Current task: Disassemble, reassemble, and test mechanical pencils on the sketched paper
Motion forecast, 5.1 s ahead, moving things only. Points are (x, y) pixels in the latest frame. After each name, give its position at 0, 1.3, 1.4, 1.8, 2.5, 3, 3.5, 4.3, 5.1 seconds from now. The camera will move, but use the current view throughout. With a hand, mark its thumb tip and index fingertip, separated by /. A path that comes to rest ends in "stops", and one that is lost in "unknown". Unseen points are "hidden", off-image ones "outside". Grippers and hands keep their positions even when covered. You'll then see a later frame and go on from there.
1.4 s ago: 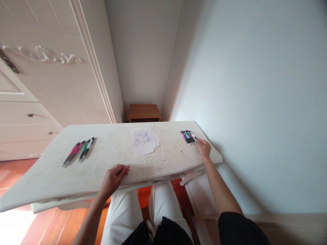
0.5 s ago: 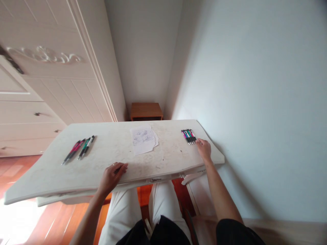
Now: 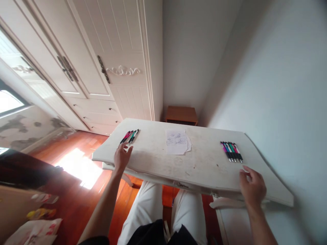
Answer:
green pen barrel: (131, 137) (126, 140) (125, 140) (157, 142) (176, 150) (174, 154) stops
left hand: (132, 146)/(129, 143) (117, 146)/(118, 147) (117, 149)/(118, 149) (148, 151)/(150, 151) (174, 169)/(176, 166) (169, 158)/(168, 148) (167, 153)/(169, 152) (167, 156)/(167, 155) (166, 157)/(167, 156)
right hand: (244, 171)/(244, 166) (240, 174)/(237, 169) (239, 174)/(236, 169) (219, 175)/(216, 171) (175, 160)/(176, 152) (183, 159)/(183, 159) (189, 154)/(187, 155) (188, 156)/(186, 156) (187, 160)/(187, 154)

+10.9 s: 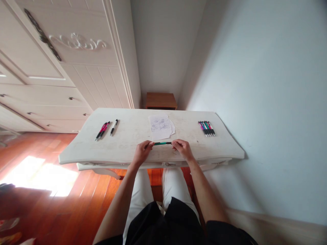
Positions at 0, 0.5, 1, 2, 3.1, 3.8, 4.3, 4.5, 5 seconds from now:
green pen barrel: (160, 144) (159, 143) (160, 142) (154, 138) (151, 140) stops
left hand: (154, 143)/(154, 147) (151, 140)/(151, 150) (155, 145)/(155, 142) (149, 141)/(149, 138) (148, 140)/(147, 138) (146, 143)/(147, 140) (145, 143)/(146, 140) (145, 143)/(147, 140) (147, 143)/(147, 139)
right hand: (173, 142)/(172, 145) (172, 144)/(170, 142) (173, 143)/(172, 142) (178, 139)/(177, 137) (177, 142)/(173, 137) (176, 142)/(175, 137) (181, 138)/(182, 133) (176, 140)/(178, 136) (180, 140)/(178, 140)

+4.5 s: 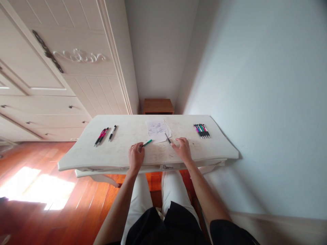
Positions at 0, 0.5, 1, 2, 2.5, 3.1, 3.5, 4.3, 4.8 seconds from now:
black pen grip section: (169, 140) (172, 140) (169, 144) (180, 137) stops
thin pen refill: (167, 136) (165, 137) (161, 145) (156, 140) (157, 141) (158, 147) stops
left hand: (143, 147)/(144, 144) (145, 147)/(145, 143) (155, 146)/(157, 145) (148, 145)/(149, 143) (149, 146)/(150, 144) (151, 148)/(153, 146) (151, 148)/(153, 146) (151, 148)/(152, 144) (149, 147)/(150, 144)
right hand: (173, 143)/(175, 139) (177, 142)/(174, 143) (175, 144)/(172, 144) (185, 138)/(184, 134) (184, 141)/(183, 136) (164, 147)/(163, 147) (176, 145)/(174, 144) (186, 143)/(183, 139) (185, 137)/(183, 138)

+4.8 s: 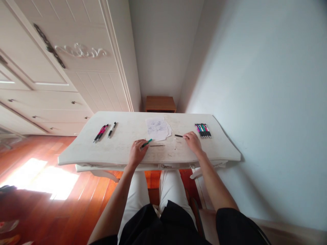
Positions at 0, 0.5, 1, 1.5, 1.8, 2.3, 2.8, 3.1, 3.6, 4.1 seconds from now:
black pen grip section: (179, 135) (167, 144) (161, 153) (162, 153) (161, 152) (163, 149) stops
left hand: (148, 145)/(148, 142) (148, 150)/(148, 145) (158, 156)/(160, 150) (159, 155)/(162, 152) (160, 154)/(161, 151) (160, 152)/(160, 149) (158, 151)/(159, 152) (158, 151)/(159, 155) (157, 147)/(157, 156) (158, 149)/(159, 146)
right hand: (185, 137)/(183, 138) (175, 146)/(172, 148) (168, 154)/(165, 156) (168, 152)/(167, 156) (166, 148)/(167, 156) (169, 143)/(169, 153) (168, 146)/(170, 155) stops

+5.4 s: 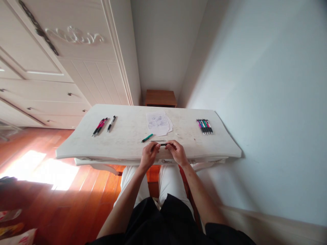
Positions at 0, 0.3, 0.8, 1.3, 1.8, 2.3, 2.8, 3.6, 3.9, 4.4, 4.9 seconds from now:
left hand: (159, 145)/(159, 147) (159, 144)/(159, 148) (160, 145)/(160, 147) (162, 146)/(164, 144) (162, 145)/(163, 141) (157, 142)/(151, 150) (141, 135)/(137, 149) (136, 134)/(128, 143) (136, 135)/(128, 143) (145, 140)/(143, 138) (140, 137)/(139, 136)
right hand: (167, 145)/(166, 144) (167, 145)/(167, 143) (184, 134)/(181, 132) (182, 133)/(178, 131) (184, 130)/(181, 129) (192, 128)/(191, 134) (191, 129)/(193, 139) (196, 138)/(192, 147) (191, 137)/(188, 146) stops

